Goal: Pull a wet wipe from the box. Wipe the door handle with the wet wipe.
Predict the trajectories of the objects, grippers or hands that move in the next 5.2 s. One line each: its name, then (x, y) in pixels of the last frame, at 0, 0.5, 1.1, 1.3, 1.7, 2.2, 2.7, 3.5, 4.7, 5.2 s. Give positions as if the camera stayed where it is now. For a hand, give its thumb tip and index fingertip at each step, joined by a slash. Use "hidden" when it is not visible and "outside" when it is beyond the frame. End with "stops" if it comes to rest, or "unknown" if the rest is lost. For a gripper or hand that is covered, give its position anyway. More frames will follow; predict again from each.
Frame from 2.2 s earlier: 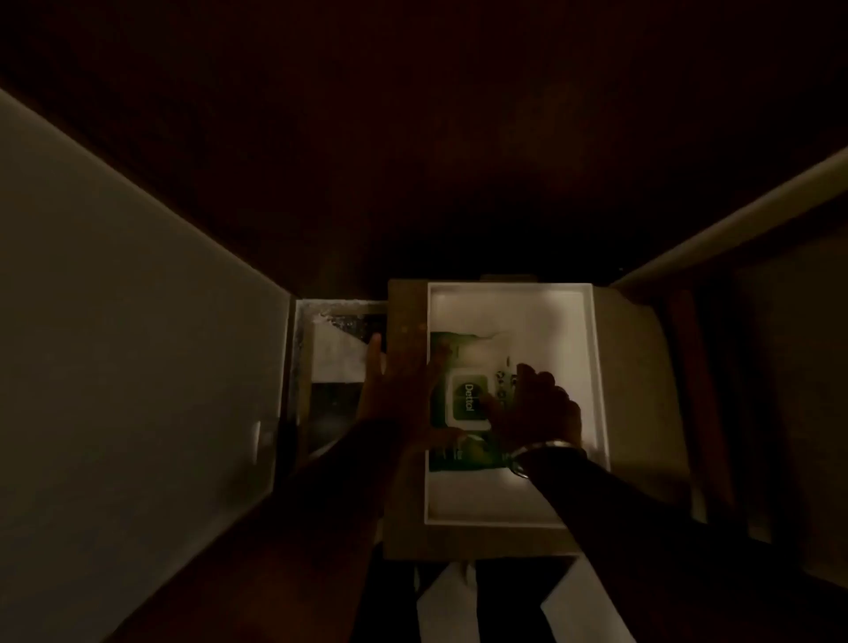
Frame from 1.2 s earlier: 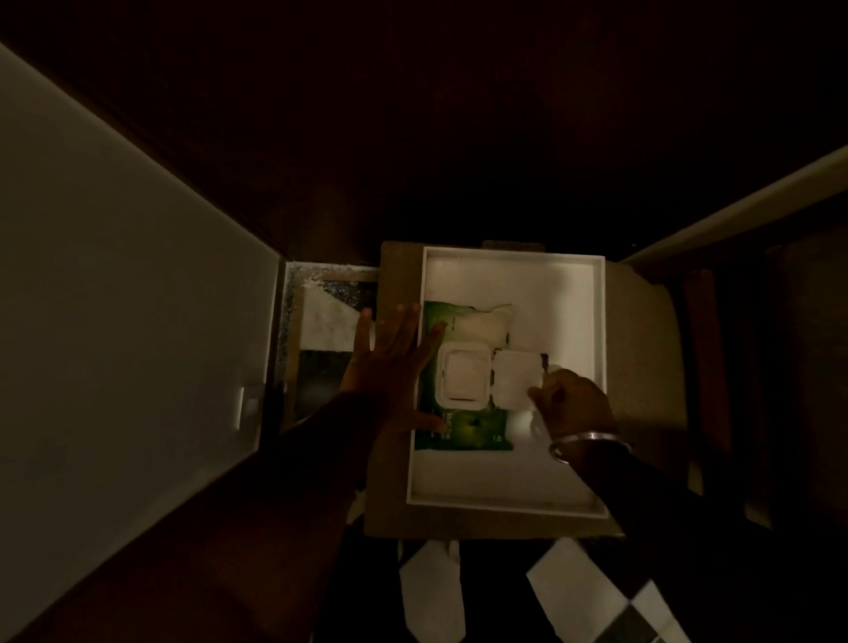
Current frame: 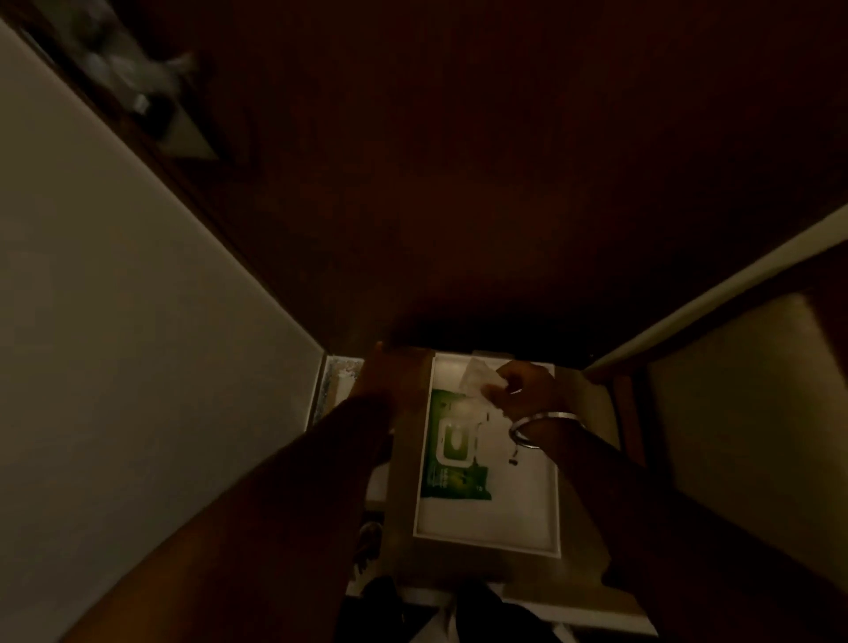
white wet wipe: (480, 381) (413, 198) outside outside (35, 34) (110, 50) (232, 42) (203, 64) (212, 92) (142, 92)
left hand: (424, 379)/(426, 355) (362, 165)/(378, 171) outside outside outside (62, 40)/(82, 45) (220, 110)/(195, 82) (199, 109)/(173, 68) (183, 106)/(161, 91) (132, 95)/(86, 39)
right hand: (483, 389)/(494, 386) (417, 184)/(408, 169) outside outside (155, 112)/(124, 84) outside outside outside outside outside

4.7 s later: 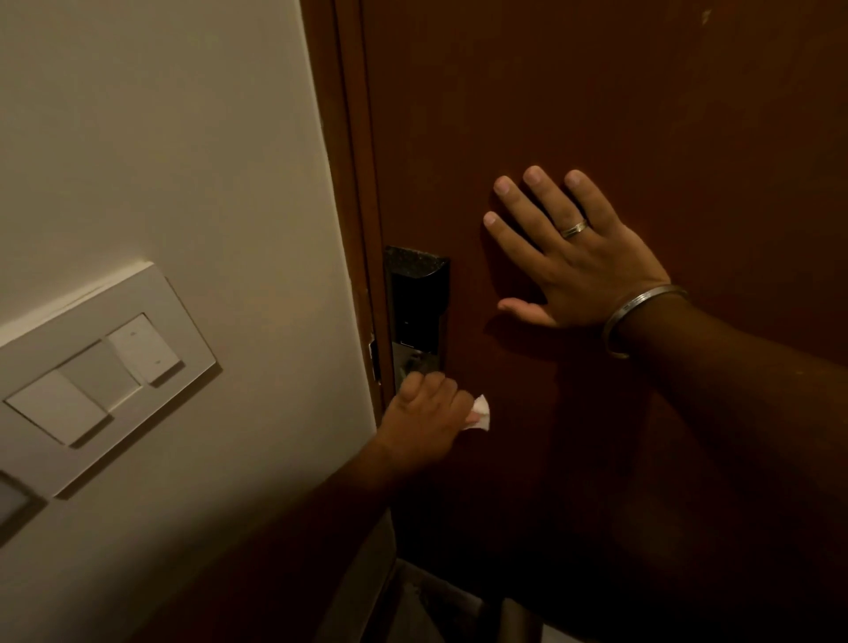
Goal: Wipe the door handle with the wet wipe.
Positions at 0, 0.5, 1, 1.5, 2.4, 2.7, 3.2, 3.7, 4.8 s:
white wet wipe: (477, 412) (431, 401) (402, 356) (410, 369) (423, 377) (430, 382) (423, 379) (435, 388) (424, 388)
left hand: (455, 415)/(444, 404) (425, 401)/(411, 366) (402, 372)/(412, 356) (399, 384)/(411, 364) (416, 402)/(426, 369) (434, 422)/(430, 380) (391, 392)/(423, 366) (400, 414)/(421, 381) (393, 405)/(417, 380)

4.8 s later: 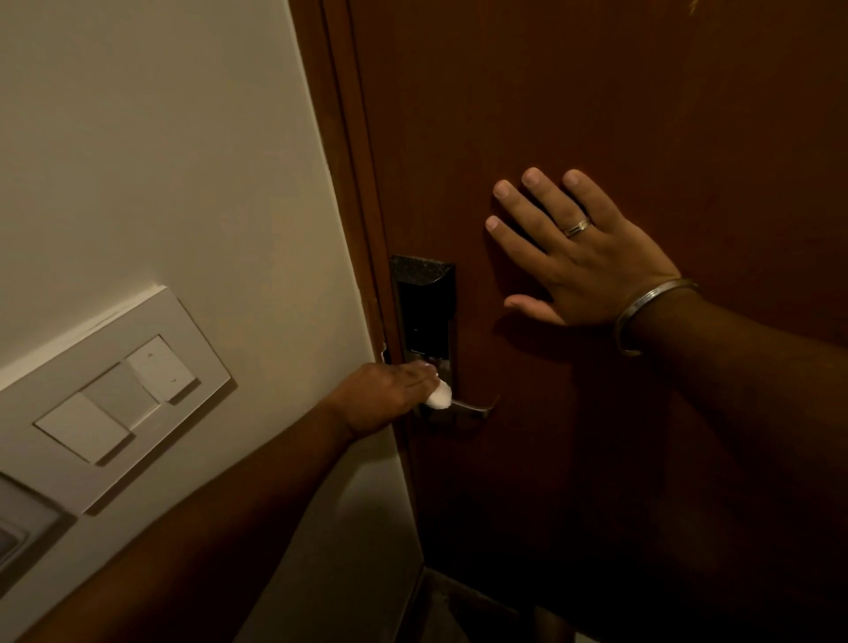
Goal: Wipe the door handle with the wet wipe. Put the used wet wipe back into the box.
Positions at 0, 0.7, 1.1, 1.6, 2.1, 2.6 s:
white wet wipe: (437, 394) (465, 407) (474, 411) (545, 459) outside outside
left hand: (408, 413)/(430, 387) (436, 418)/(458, 386) (452, 410)/(470, 392) (540, 461)/(547, 449) (694, 632)/(695, 607) outside
right hand: (504, 290)/(495, 199) (506, 285)/(498, 198) (508, 288)/(501, 199) (654, 466)/(629, 417) outside outside

